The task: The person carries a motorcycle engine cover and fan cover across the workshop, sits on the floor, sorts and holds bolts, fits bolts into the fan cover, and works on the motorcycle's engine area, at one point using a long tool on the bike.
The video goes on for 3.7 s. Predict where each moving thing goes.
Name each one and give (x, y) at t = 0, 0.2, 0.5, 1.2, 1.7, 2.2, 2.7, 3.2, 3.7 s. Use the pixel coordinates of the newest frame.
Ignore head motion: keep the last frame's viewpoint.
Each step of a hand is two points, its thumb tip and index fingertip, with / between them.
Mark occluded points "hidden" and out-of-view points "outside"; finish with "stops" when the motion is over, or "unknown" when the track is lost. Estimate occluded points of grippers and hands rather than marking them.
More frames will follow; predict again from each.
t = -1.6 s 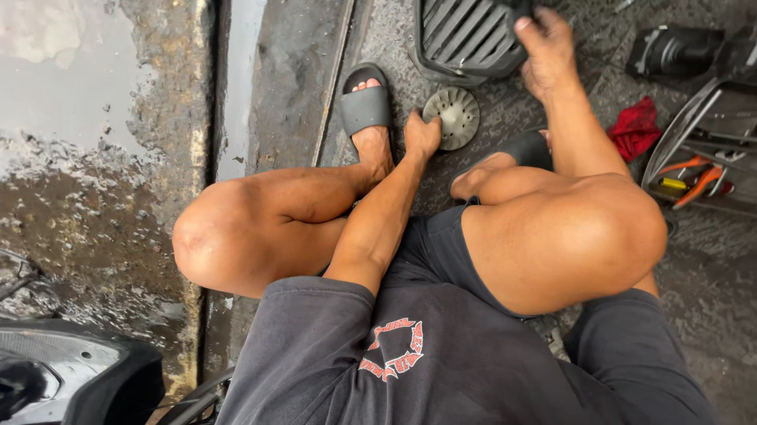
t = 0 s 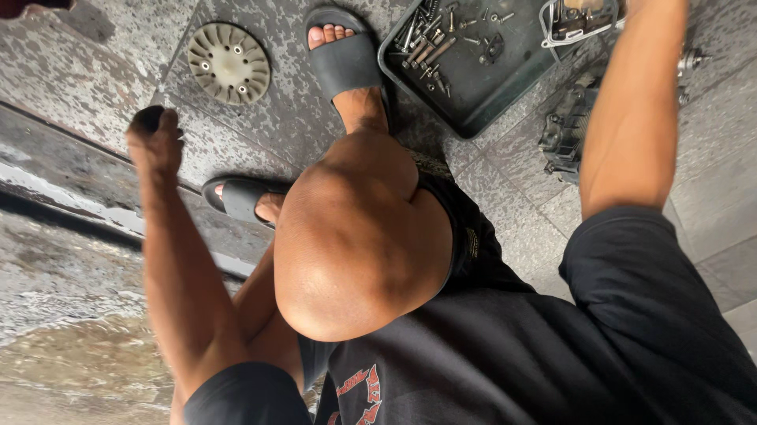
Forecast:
left hand: (168, 116)/(162, 116) (136, 143)/(121, 135) (200, 178)/(183, 167) (260, 64)/(235, 47) (251, 76)/(225, 71) (238, 69)/(213, 75) (229, 71)/(206, 85) (219, 76)/(199, 97) (208, 77)/(186, 88)

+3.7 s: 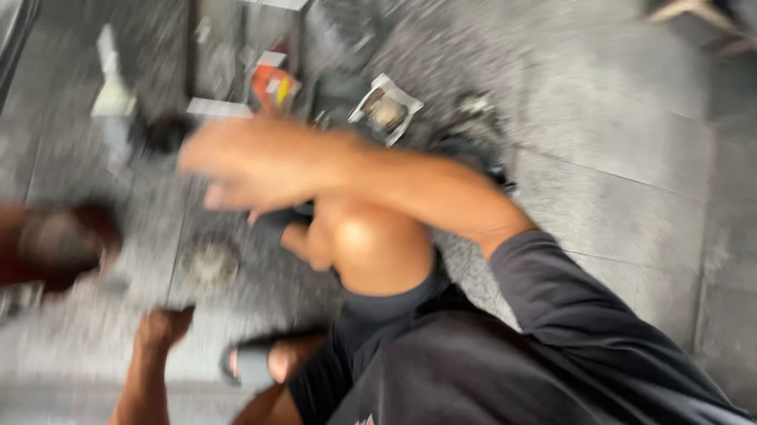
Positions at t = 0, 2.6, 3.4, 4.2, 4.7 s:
left hand: (200, 295)/(188, 314) outside outside (183, 424)/outside outside
right hand: (219, 197)/(194, 167) (367, 162)/(379, 161) (320, 206)/(329, 197) (333, 195)/(338, 188) (335, 194)/(345, 189)

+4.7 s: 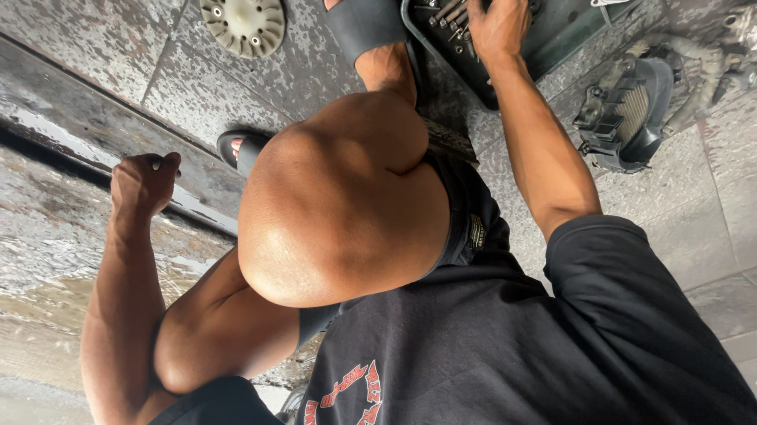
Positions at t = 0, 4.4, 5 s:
left hand: (173, 155)/(172, 170) (189, 153)/(184, 169) (180, 160)/(176, 173)

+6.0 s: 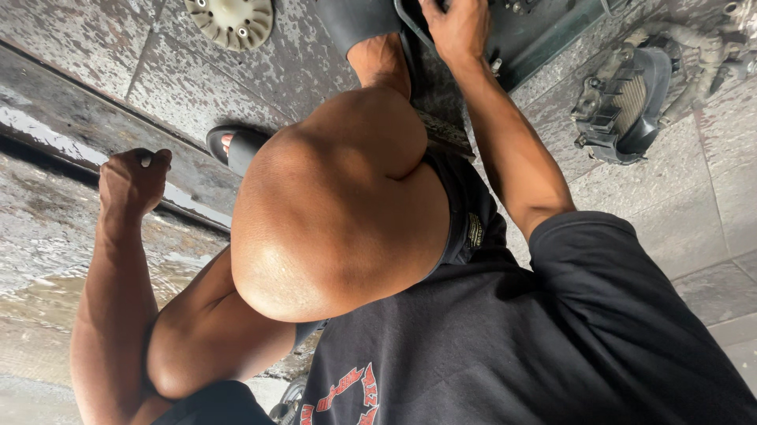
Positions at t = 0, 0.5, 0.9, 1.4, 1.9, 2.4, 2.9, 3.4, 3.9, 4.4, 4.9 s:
handful of short silver bolts: hidden hidden hidden (497, 10) outside outside outside outside (245, 60) (262, 103) (287, 124)
left hand: (164, 153)/(161, 169) (169, 153)/(160, 165) (171, 153)/(159, 162) (168, 150)/(156, 157) (194, 134)/(185, 143) (284, 43)/(279, 52) outside outside (68, 30)/outside (77, 33)/outside (99, 27)/outside
right hand: outside outside/(439, 4) outside outside outside outside outside (292, 13)/outside (228, 88)/(146, 67) (289, 115)/(214, 110) (306, 124)/(247, 113)

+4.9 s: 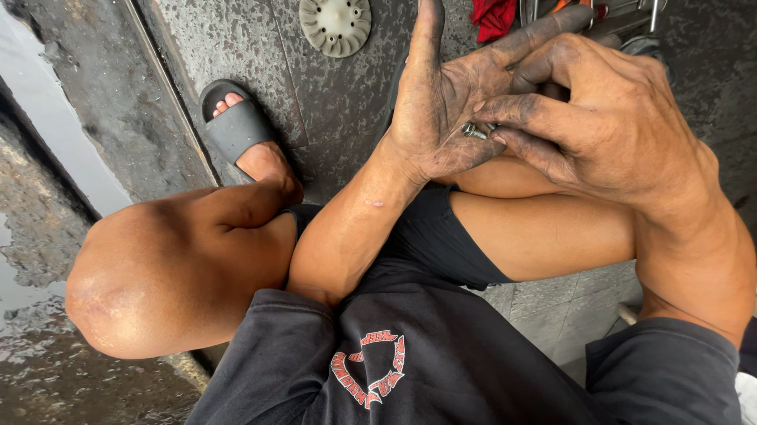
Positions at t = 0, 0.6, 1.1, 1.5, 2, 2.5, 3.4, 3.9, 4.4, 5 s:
handful of short silver bolts: (479, 130) (484, 120) (486, 128) (485, 129) (489, 120) (490, 121) (498, 118) (516, 109) (511, 121) (497, 132)
left hand: outside/(576, 11) outside/(577, 17) (420, 6)/(564, 31) (422, 5)/(571, 31) outside/(582, 25) outside/(582, 28) outside/(590, 16) (464, 4)/(583, 25) (461, 18)/(576, 41) (452, 26)/(565, 52)
right hand: (498, 137)/(493, 108) (523, 136)/(521, 89) (503, 126)/(500, 99) (503, 123)/(503, 98) (564, 96)/(563, 69) (539, 110)/(549, 85) (535, 120)/(524, 89) (537, 104)/(526, 74) (539, 125)/(525, 96) (530, 130)/(516, 110)

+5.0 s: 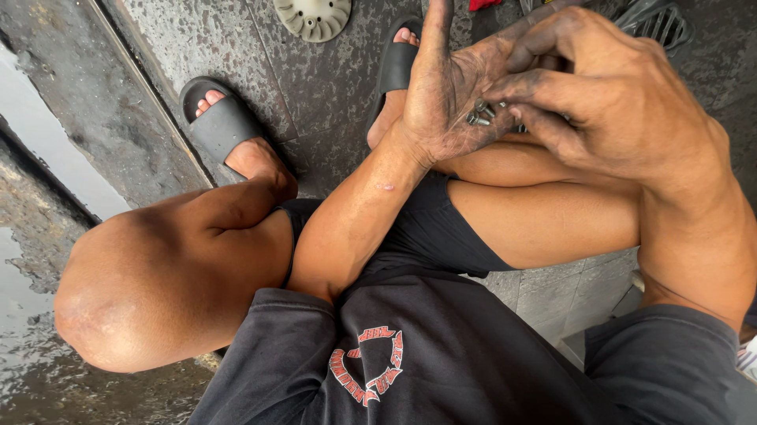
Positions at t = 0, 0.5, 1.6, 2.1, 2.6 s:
handful of short silver bolts: (484, 113) (473, 93) (292, 40) (279, 38) (387, 68)
left hand: outside/(557, 18) outside/(540, 0) outside outside outside/(419, 4)
right hand: (516, 111)/(499, 91) (604, 85)/(626, 60) unknown

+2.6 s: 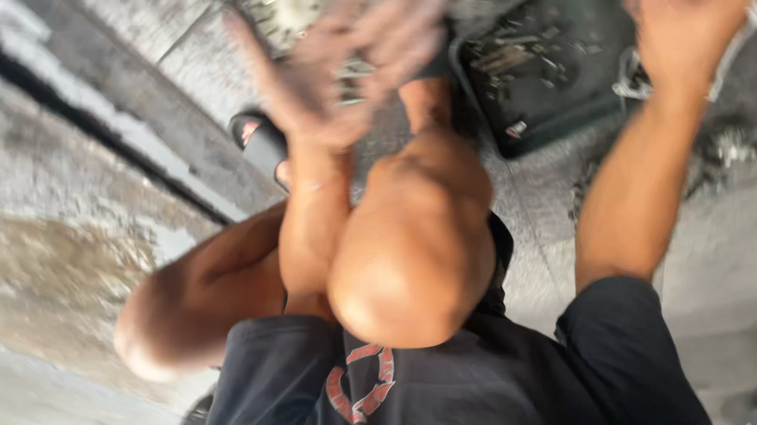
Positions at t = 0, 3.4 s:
handful of short silver bolts: (351, 78) (348, 55)
left hand: (220, 16)/outside outside

